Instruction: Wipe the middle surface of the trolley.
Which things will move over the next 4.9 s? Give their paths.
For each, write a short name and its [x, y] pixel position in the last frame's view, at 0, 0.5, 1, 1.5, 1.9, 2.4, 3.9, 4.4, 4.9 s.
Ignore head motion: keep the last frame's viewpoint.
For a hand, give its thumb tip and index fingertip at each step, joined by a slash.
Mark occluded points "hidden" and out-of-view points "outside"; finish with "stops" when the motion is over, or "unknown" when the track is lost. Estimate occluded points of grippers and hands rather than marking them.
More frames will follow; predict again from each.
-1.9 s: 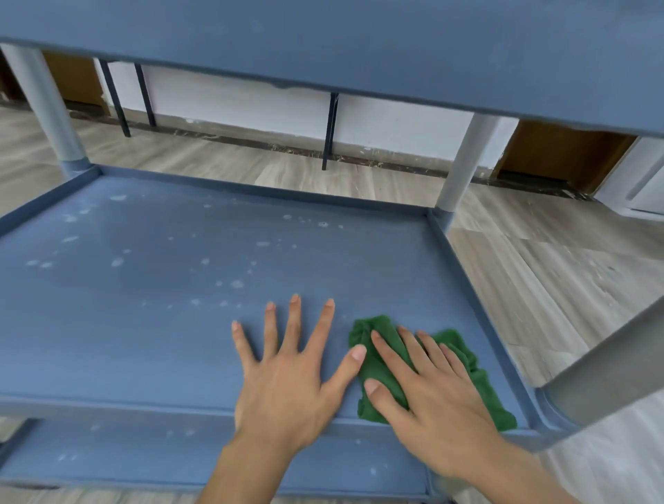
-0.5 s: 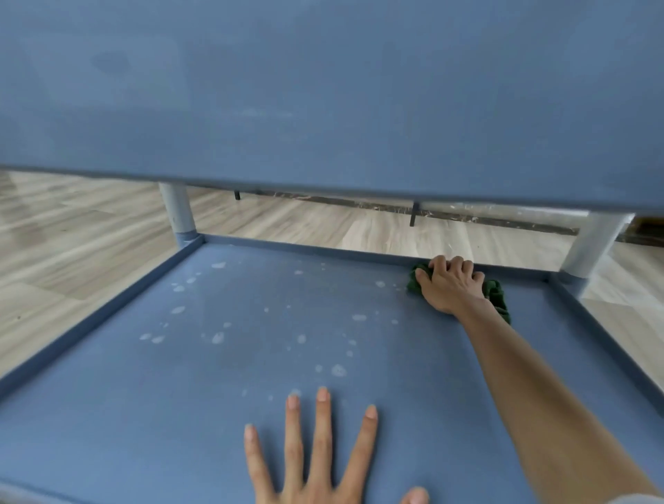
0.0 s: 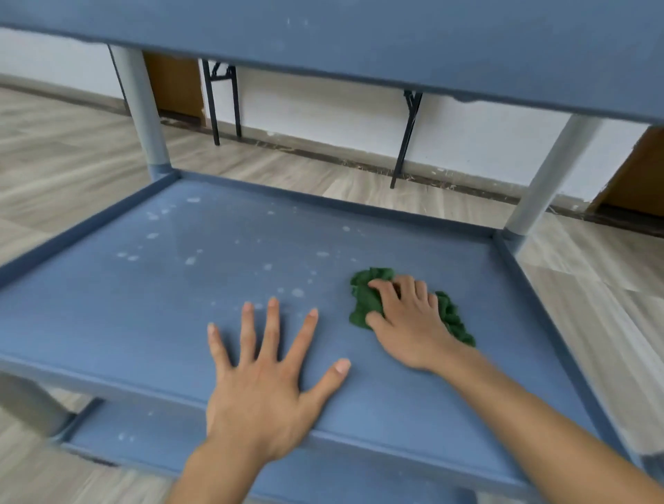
green cloth: [405, 306] [377, 298] [399, 231] [319, 255] [274, 334] [247, 341] [230, 316] [276, 341] [324, 367]
left hand: [342, 374]/[317, 308] [327, 362]/[308, 317] [271, 333]/[257, 297] [213, 309]/[199, 261] [212, 308]/[203, 263] [190, 300]/[202, 265] [144, 275]/[174, 245] [158, 280]/[181, 257] [161, 281]/[182, 256]
right hand: [369, 311]/[373, 284] [383, 312]/[368, 282] [383, 221]/[388, 222] [300, 254]/[300, 235] [244, 346]/[238, 302] [267, 366]/[238, 347] [239, 333]/[214, 313] unknown

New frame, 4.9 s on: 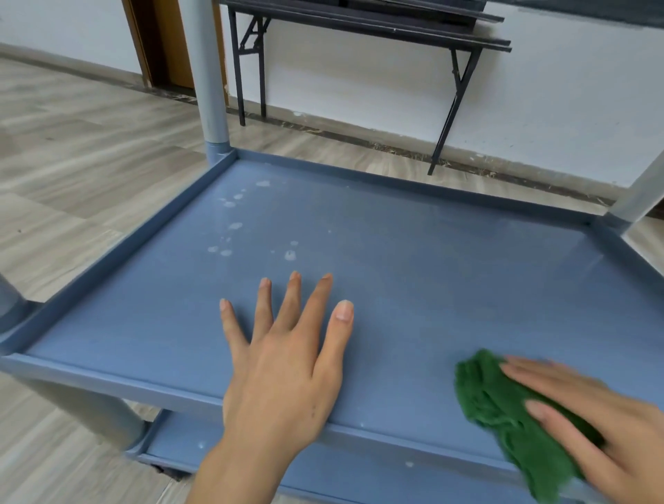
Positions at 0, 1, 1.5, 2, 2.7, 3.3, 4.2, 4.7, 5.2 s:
green cloth: [524, 418] [352, 193] hidden hidden [299, 183] [288, 180] [272, 174] [235, 285] [271, 291]
left hand: [339, 310]/[324, 268] [269, 292]/[256, 273] unknown
right hand: [533, 417]/[505, 375] [342, 197]/[342, 186] unknown

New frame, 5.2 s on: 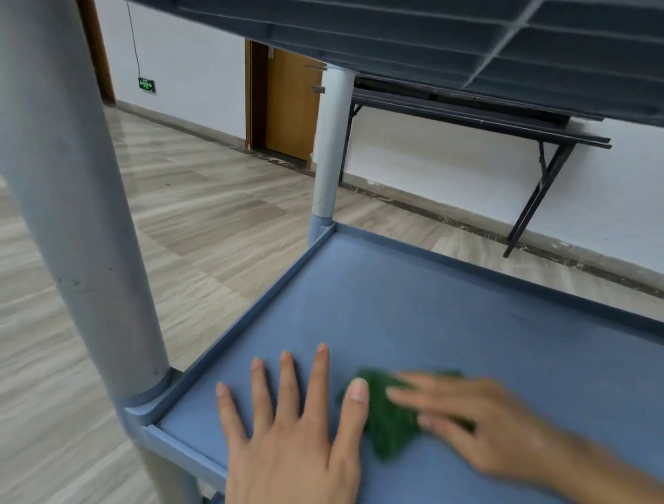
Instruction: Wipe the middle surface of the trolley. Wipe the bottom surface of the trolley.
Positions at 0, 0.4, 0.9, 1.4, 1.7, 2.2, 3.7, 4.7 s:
green cloth: [399, 407] [394, 252] [265, 318] outside outside outside outside outside
left hand: [355, 404]/[329, 325] [368, 403]/[328, 377] [268, 395]/[232, 319] [225, 391]/[234, 324] [349, 393]/[328, 343] [382, 442]/[339, 375] outside outside
right hand: [418, 418]/[392, 388] [392, 252]/[390, 245] [267, 346]/[251, 320] outside outside/[361, 446] outside outside outside

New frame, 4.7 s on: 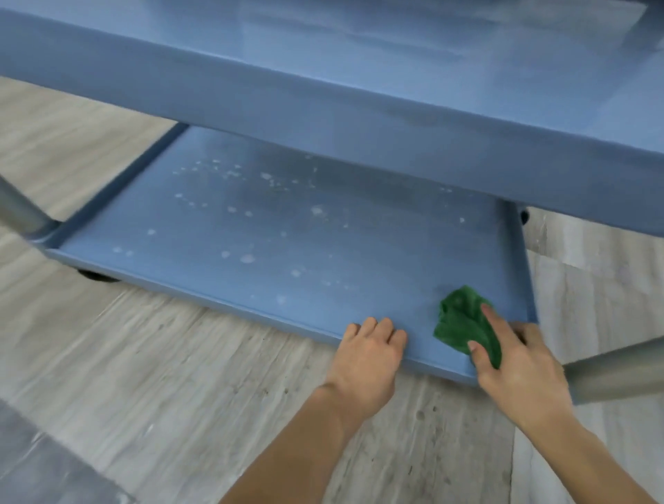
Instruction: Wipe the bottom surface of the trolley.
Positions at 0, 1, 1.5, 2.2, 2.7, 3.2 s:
green cloth: [469, 324] [444, 334] [167, 302] [68, 304] [368, 307] [469, 323]
left hand: [384, 359]/[393, 343] [160, 300]/[136, 295] [62, 331]/[50, 294] outside unknown
right hand: [474, 350]/[489, 312] [434, 321]/[459, 321] [137, 288]/[177, 261] [53, 326]/[53, 272] [368, 303]/[375, 269] [458, 310]/[479, 293]

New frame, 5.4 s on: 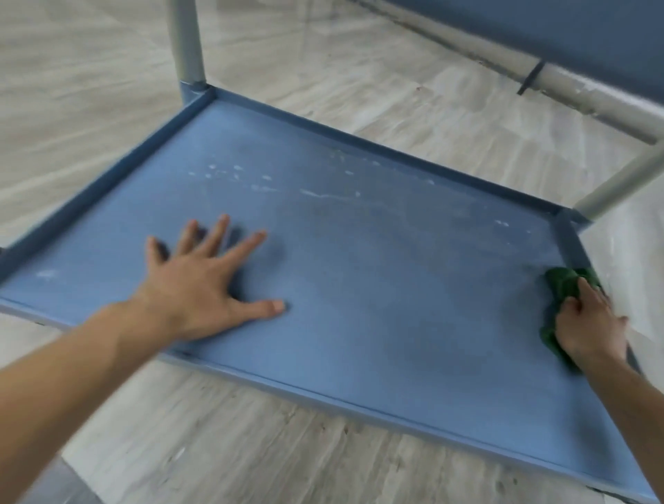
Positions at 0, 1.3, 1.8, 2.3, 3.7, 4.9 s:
green cloth: [571, 312] [169, 168] [367, 177] [559, 248] [245, 156] [23, 278]
right hand: [570, 303]/[582, 287] [152, 193]/[136, 152] [366, 176]/[363, 159] [564, 241]/[570, 231] [234, 163]/[233, 141] [11, 330]/outside

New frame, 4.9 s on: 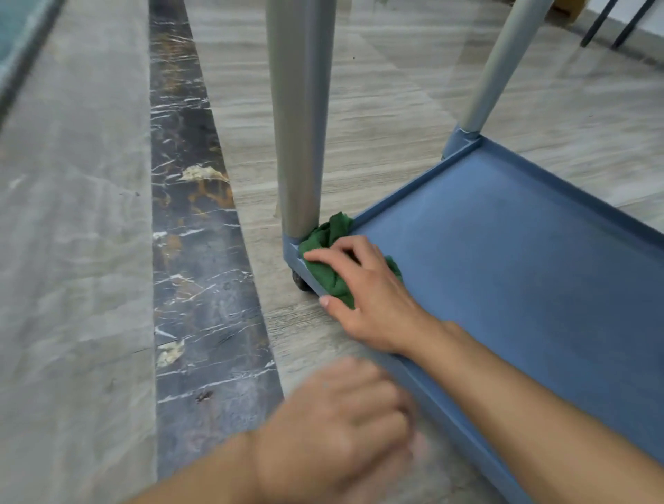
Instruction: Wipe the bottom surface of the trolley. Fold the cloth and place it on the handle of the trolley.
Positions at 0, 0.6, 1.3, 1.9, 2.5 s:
green cloth: [342, 260] [465, 376] outside outside hidden
left hand: [415, 417]/[400, 418] [459, 310]/[445, 279] [607, 501]/[593, 429] unknown
right hand: [323, 293]/[310, 253] [439, 417]/[415, 361] unknown

